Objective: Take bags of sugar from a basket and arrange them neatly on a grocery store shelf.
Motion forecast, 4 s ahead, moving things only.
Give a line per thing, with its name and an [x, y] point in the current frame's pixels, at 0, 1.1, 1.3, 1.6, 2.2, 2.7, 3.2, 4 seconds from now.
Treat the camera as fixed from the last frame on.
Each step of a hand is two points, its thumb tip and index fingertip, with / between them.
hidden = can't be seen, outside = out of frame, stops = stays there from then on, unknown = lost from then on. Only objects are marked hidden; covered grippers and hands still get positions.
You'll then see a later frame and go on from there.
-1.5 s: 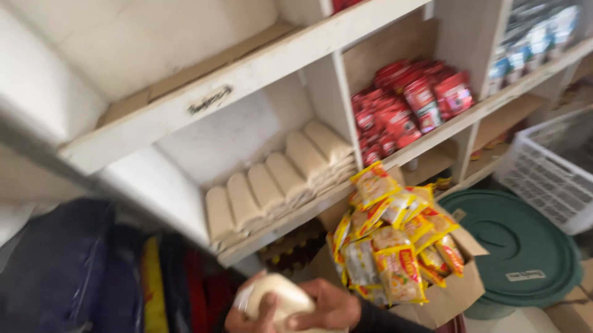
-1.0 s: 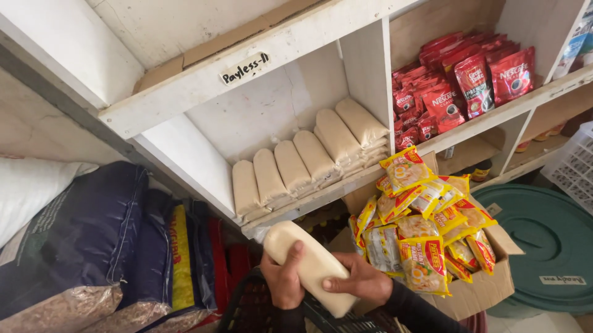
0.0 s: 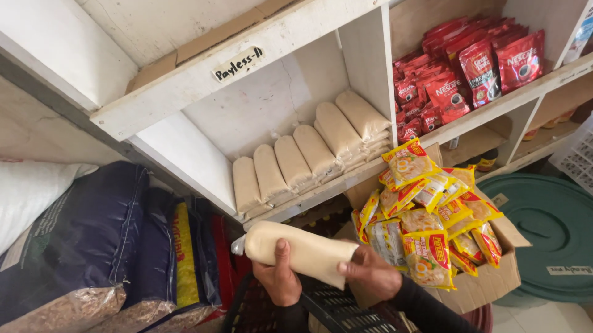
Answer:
long clear bag of sugar: [301, 253] [310, 202] [312, 170] [313, 133] [316, 121] [317, 125] [316, 132] [312, 113]
left hand: [282, 242]/[268, 231] [275, 183]/[276, 179] [281, 153]/[283, 151] [289, 120]/[288, 125] [297, 118]/[285, 126] [298, 124]/[287, 126] [301, 123]/[288, 123] [328, 145]/[303, 125]
right hand: [334, 266]/[326, 256] [318, 233]/[320, 220] [320, 206]/[317, 202] [321, 172]/[324, 177] [336, 158]/[329, 164] [340, 154]/[338, 166] [346, 157]/[342, 163] [349, 195]/[347, 187]

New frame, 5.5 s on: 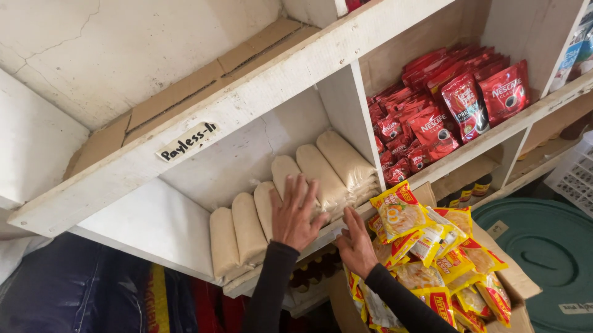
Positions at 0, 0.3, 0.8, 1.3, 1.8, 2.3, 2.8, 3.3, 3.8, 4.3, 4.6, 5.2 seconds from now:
left hand: [329, 215]/[313, 181] [335, 204]/[330, 181] [342, 202]/[335, 171] [322, 182]/[311, 160] [300, 166]/[283, 159] [329, 215]/[326, 192] [336, 242]/[339, 216] [334, 235]/[330, 220] [263, 205]/[256, 190] [276, 203]/[265, 189] [275, 198]/[263, 186] [273, 199]/[259, 185]
right hand: [342, 237]/[347, 208] [337, 237]/[340, 202] [352, 225]/[362, 191] [361, 213]/[362, 183] [309, 177]/[305, 158] [310, 170]/[306, 153] [286, 195]/[278, 175] [284, 197]/[278, 175] [273, 200]/[272, 175] [278, 198]/[273, 177] [277, 195]/[274, 173] [272, 195]/[273, 163]

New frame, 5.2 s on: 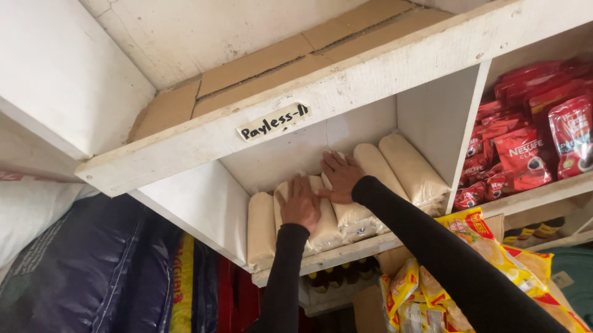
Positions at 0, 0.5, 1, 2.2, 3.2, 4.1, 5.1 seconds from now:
long clear bag of sugar: hidden hidden hidden hidden outside [335, 259] [317, 197]
left hand: [317, 196]/[304, 177] [252, 321]/[236, 306] outside [322, 313]/[322, 308] outside [345, 288]/[339, 275] [314, 201]/[308, 221]
right hand: [317, 192]/[323, 158] [314, 208]/[315, 170] outside outside outside [314, 223]/[312, 217] [298, 163]/[304, 160]

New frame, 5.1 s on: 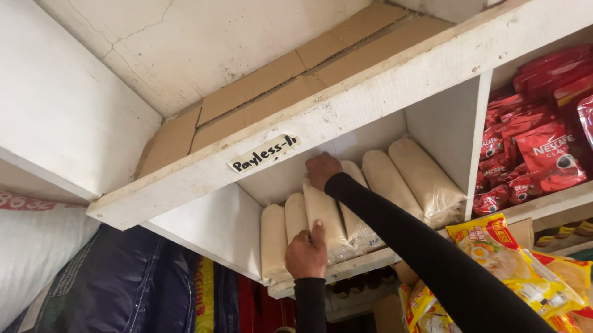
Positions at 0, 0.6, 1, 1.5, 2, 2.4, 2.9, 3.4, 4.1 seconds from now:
left hand: [319, 223]/[314, 244] [355, 238]/[325, 222] [357, 247]/[332, 222] [303, 305]/[282, 281] [324, 257]/[320, 234] [294, 317]/[283, 293] outside outside outside
right hand: [304, 177]/[311, 173] [299, 193]/[307, 187] [309, 199]/[310, 184] [339, 255]/[311, 215] [342, 241]/[321, 215] [347, 252]/[323, 217] outside outside outside

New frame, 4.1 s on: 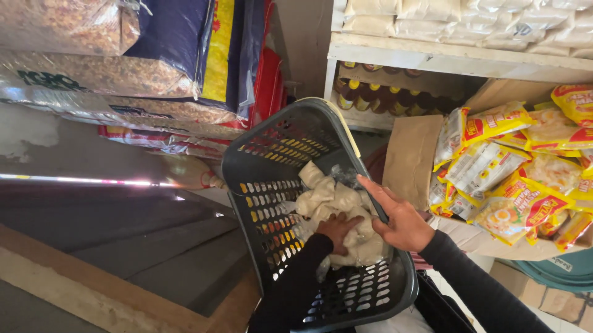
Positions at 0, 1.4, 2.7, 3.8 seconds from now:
dark plastic basket: [317, 215] [316, 216] [320, 217] [384, 235]
left hand: [343, 256]/[361, 218] [340, 255]/[338, 232] [352, 225]/[357, 210] [306, 214]/[299, 201]
right hand: [378, 222]/[362, 173] [375, 217]/[358, 175] [380, 218]/[366, 174] [450, 305]/[449, 261]

